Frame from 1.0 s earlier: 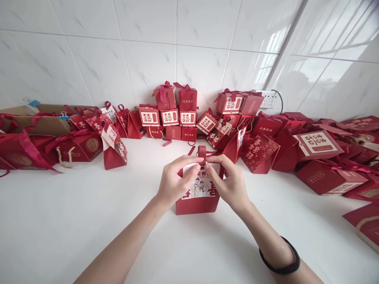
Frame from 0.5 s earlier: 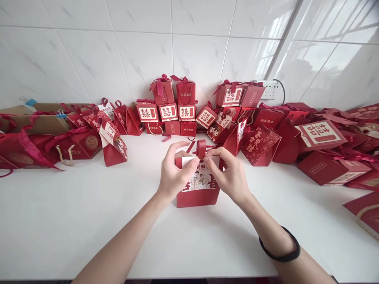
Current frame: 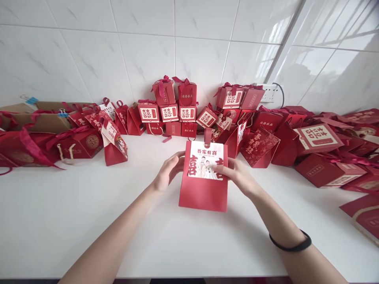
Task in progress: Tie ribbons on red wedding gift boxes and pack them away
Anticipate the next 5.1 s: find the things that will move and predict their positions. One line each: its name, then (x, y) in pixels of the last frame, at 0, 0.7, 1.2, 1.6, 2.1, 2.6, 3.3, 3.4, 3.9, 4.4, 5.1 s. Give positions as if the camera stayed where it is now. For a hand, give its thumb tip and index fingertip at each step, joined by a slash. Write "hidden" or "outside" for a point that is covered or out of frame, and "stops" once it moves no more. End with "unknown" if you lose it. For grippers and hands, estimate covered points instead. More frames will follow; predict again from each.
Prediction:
red gift box with white illustrated flap: (204, 176) (213, 166) (163, 144) (157, 159) (17, 193) (11, 186) stops
red gift box with cartoon couple faces: (114, 144) (114, 144) (114, 144) (114, 144) (114, 144) (114, 144) (134, 141) (156, 136) (202, 182) (201, 228) (197, 186)
left hand: (179, 157)/(194, 154) (187, 160)/(196, 153) (164, 155)/(150, 150) (153, 171)/(140, 165) (17, 204)/outside (115, 167)/(80, 159) (137, 148)/(127, 145) (152, 145)/(148, 142) (180, 159)/(194, 164) (182, 164)/(190, 170) (191, 159)/(190, 158)
right hand: (211, 167)/(208, 164) (221, 156)/(216, 158) (203, 173)/(205, 162) (203, 180)/(200, 175) (202, 182)/(198, 180) (202, 183)/(198, 180) (201, 180)/(198, 178) (204, 170)/(201, 171) (208, 171)/(205, 161) (203, 206)/(188, 189) (203, 177)/(202, 166)

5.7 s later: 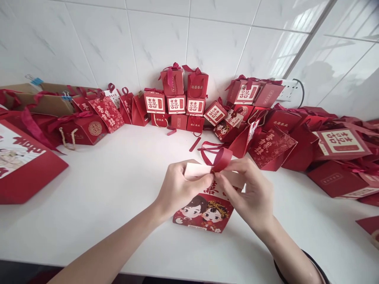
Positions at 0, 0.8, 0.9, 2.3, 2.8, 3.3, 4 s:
red gift box with white illustrated flap: (25, 163) (25, 163) (25, 163) (25, 163) (25, 163) (130, 129) (147, 129)
red gift box with cartoon couple faces: (205, 201) (204, 201) (204, 201) (209, 180) (205, 183) (188, 179) (190, 176)
left hand: (213, 176)/(207, 181) (211, 175)/(200, 184) (211, 176)/(202, 183) (183, 139)/(189, 154) (187, 142)/(198, 150) (133, 131)/(119, 118) (138, 120)/(136, 116)
right hand: (220, 173)/(224, 172) (221, 175)/(220, 175) (220, 175)/(221, 177) (219, 156)/(206, 166) (218, 173)/(210, 173) (197, 185)/(194, 173) (202, 180)/(202, 176)

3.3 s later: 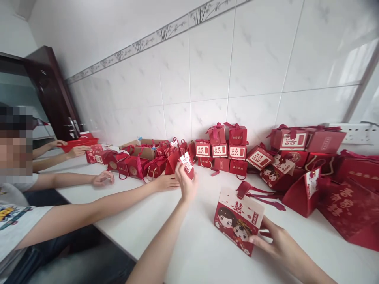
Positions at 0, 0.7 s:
red gift box with white illustrated flap: (186, 166) (204, 166)
left hand: (194, 172)/(187, 162) (195, 162)/(194, 160)
right hand: (248, 230)/(244, 217) (253, 226)/(253, 222)

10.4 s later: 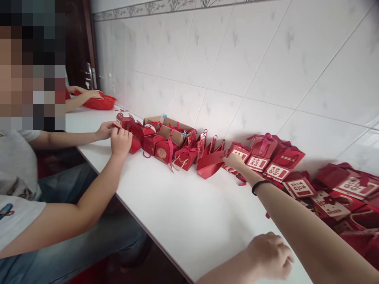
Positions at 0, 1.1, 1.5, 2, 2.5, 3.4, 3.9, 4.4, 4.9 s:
plain red gift box with clear window: (210, 163) (257, 197) (326, 278) outside (343, 281) outside outside outside outside
right hand: (220, 160)/(223, 163) (274, 189)/(268, 191) (340, 255)/(330, 257) (350, 264)/(343, 258) (349, 263)/(353, 247) outside/(354, 260) outside (378, 272)/outside (375, 274)/(377, 274)

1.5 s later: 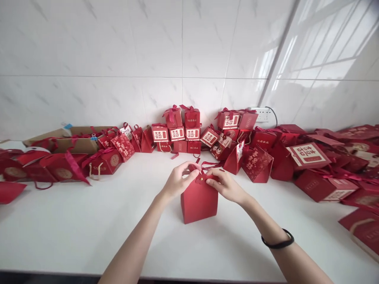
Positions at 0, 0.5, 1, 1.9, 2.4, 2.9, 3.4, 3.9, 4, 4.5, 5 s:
plain red gift box with clear window: (199, 199) (208, 194) (208, 193) (212, 201) (215, 194) stops
left hand: (198, 170)/(198, 167) (212, 165)/(207, 162) (207, 174)/(206, 177) (208, 175)/(211, 175) (213, 182)/(207, 184) (215, 182)/(214, 185) (219, 178)/(217, 176) (214, 175)/(214, 179) stops
right hand: (207, 177)/(205, 182) (212, 180)/(209, 178) (213, 179)/(214, 168) (225, 169)/(219, 174) (229, 172)/(228, 176) (221, 175)/(222, 176) (220, 177)/(220, 177) (220, 177)/(219, 177) (220, 178)/(219, 177) (219, 177)/(216, 176) (218, 179)/(219, 180)

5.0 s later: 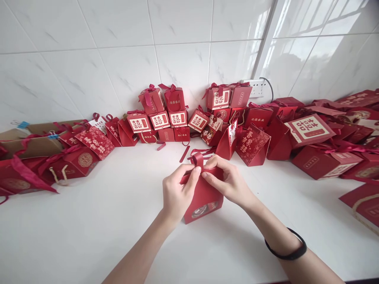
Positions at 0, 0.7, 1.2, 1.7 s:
plain red gift box with clear window: (203, 196) (203, 196) (201, 196) outside
left hand: (197, 169)/(198, 174) (197, 175)/(199, 174) (198, 175)/(197, 177) (265, 260)/(244, 231)
right hand: (204, 173)/(205, 174) (204, 171)/(204, 174) (204, 170)/(204, 176) (271, 258)/(241, 197)

